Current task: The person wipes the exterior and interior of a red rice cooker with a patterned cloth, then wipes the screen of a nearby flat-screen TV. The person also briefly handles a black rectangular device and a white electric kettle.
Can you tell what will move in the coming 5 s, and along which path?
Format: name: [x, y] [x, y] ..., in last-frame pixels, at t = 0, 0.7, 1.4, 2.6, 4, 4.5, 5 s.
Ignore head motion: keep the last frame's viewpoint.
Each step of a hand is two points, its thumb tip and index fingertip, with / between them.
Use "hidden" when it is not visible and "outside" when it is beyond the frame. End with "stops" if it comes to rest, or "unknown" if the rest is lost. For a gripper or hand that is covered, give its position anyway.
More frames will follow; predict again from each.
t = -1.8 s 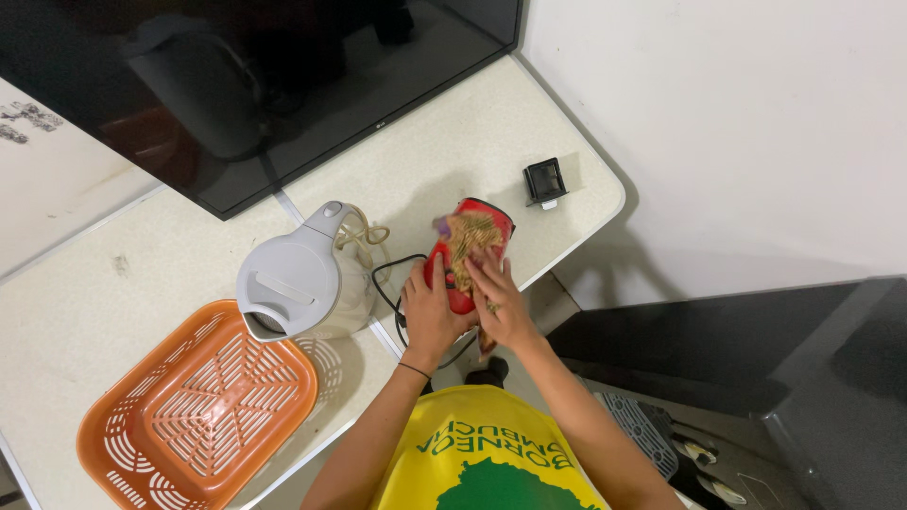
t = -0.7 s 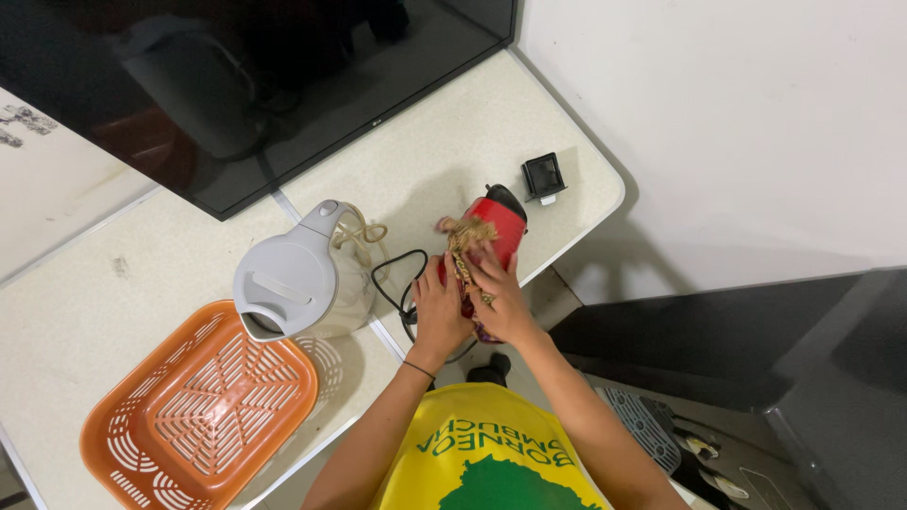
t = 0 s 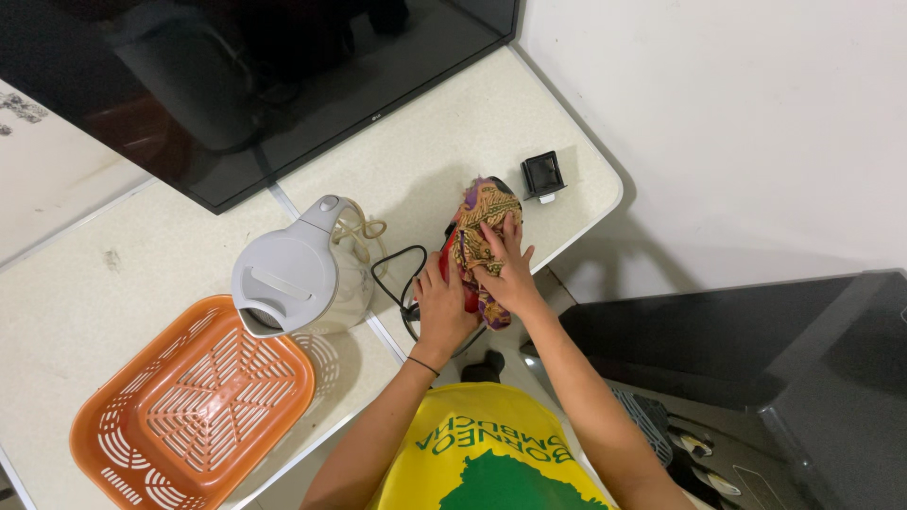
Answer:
red rice cooker: [472, 252] [478, 252] [480, 247] [498, 257] [479, 243] [486, 237] [471, 236]
brown and purple patterned cloth: [485, 238] [504, 218] [469, 266] [509, 263] [491, 194] [511, 211] [495, 202]
left hand: [475, 308]/[449, 254] [493, 319]/[455, 253] [479, 312]/[445, 276] [483, 248]/[489, 249] [455, 209]/[462, 209] [467, 204]/[465, 201] [477, 268]/[456, 239]
right hand: [473, 273]/[481, 226] [507, 245]/[512, 212] [482, 295]/[481, 259] [500, 299]/[510, 262] [486, 251]/[491, 210] [504, 263]/[507, 236] [482, 248]/[488, 205]

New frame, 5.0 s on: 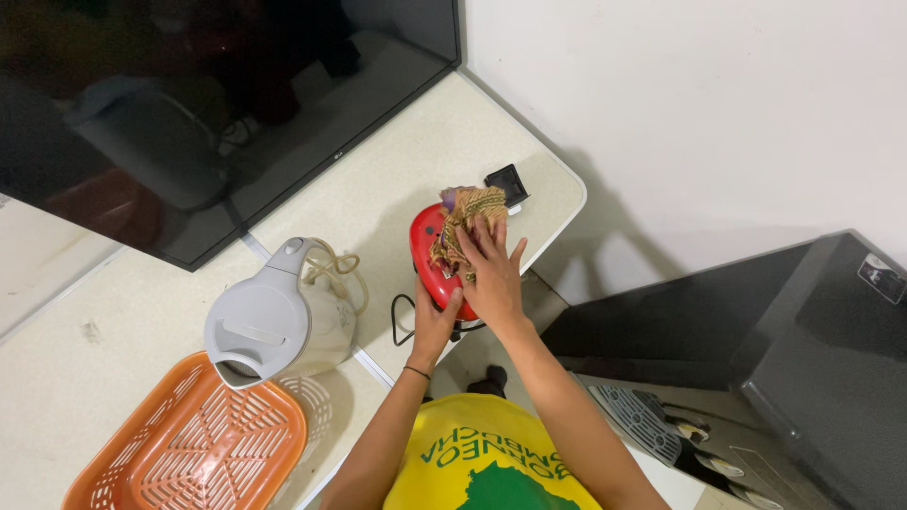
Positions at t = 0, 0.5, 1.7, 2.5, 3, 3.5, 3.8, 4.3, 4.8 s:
red rice cooker: [451, 259] [466, 264] [470, 263] [472, 268] [471, 271] [468, 267] [461, 265] [467, 271] [460, 268]
brown and purple patterned cloth: [469, 224] [478, 271] [480, 282] [459, 272] [459, 258] [442, 260] [455, 270] [483, 256] [481, 255]
left hand: [459, 289]/[437, 263] [459, 283]/[424, 251] [455, 273]/[430, 238] [460, 291]/[432, 249] [462, 288]/[439, 249] [455, 286]/[442, 270] [447, 286]/[420, 247] [455, 287]/[431, 250] [444, 285]/[417, 250]
right hand: [462, 269]/[462, 228] [499, 311]/[481, 285] [499, 312]/[483, 279] [476, 291]/[451, 263] [470, 276]/[455, 248] [454, 275]/[436, 246] [473, 293]/[453, 271] [492, 276]/[483, 251] [486, 266]/[486, 246]

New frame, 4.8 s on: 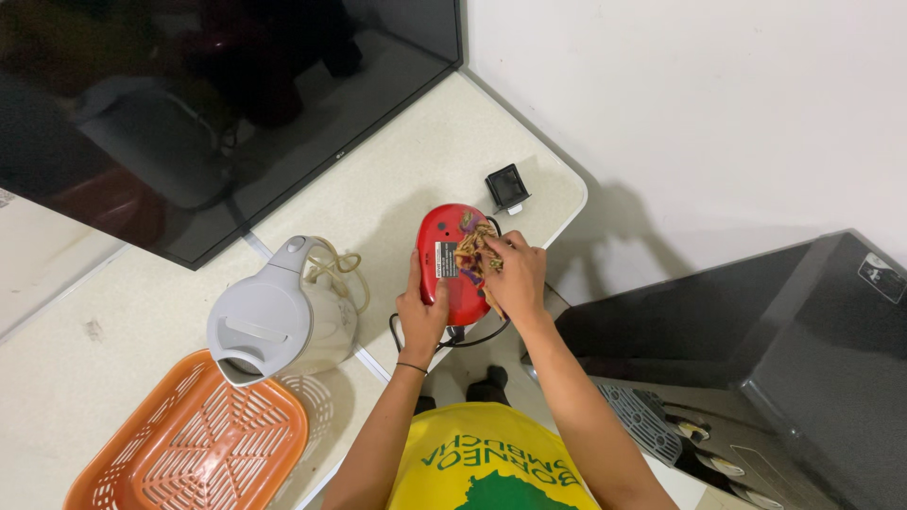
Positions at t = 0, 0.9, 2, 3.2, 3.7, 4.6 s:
brown and purple patterned cloth: [478, 252] [487, 257] [518, 267] [499, 303] [497, 306] [526, 242]
black power cord with plug: [465, 343] [465, 343] [465, 343] [465, 343] [465, 343] [510, 221]
left hand: [441, 283]/[413, 248] [438, 295]/[412, 259] [467, 288]/[442, 248] [436, 279]/[407, 249] [433, 299]/[398, 276] [414, 277]/[407, 252]
right hand: [483, 262]/[482, 243] [493, 286]/[479, 265] [530, 268]/[522, 244] [498, 291]/[497, 277] [494, 276]/[479, 272] [564, 217]/[549, 220]

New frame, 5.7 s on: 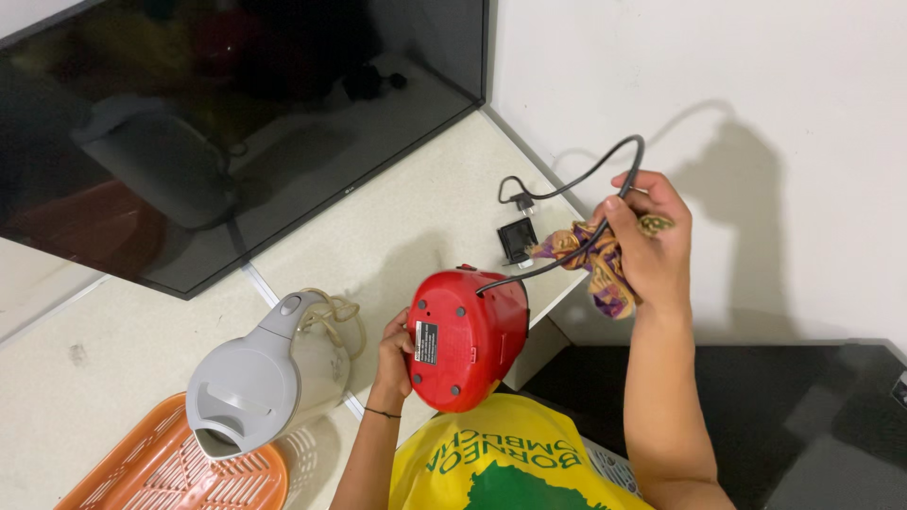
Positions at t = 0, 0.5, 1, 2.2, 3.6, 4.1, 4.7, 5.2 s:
red rice cooker: [465, 337] [465, 322] [464, 319] [474, 281] [465, 282] [470, 282] [447, 294] [430, 311]
brown and purple patterned cloth: [598, 262] [545, 260] [558, 339] [538, 299] [503, 269] [524, 305] [503, 296] [479, 312]
black power cord with plug: [631, 153] [532, 193] [415, 196] stops
left hand: [411, 347]/[429, 308] [398, 345]/[409, 306] [401, 353]/[398, 354] [459, 323]/[416, 272] [483, 323]/[468, 244] [504, 327]/[485, 244] [449, 336]/[439, 260] [430, 318]/[420, 275]
right hand: [610, 199]/[612, 187] [551, 199]/[538, 205] [567, 296]/[543, 296] [504, 319]/[514, 247] [481, 315]/[478, 284] [525, 302]/[518, 287] [505, 284]/[494, 270] [475, 301]/[466, 287]

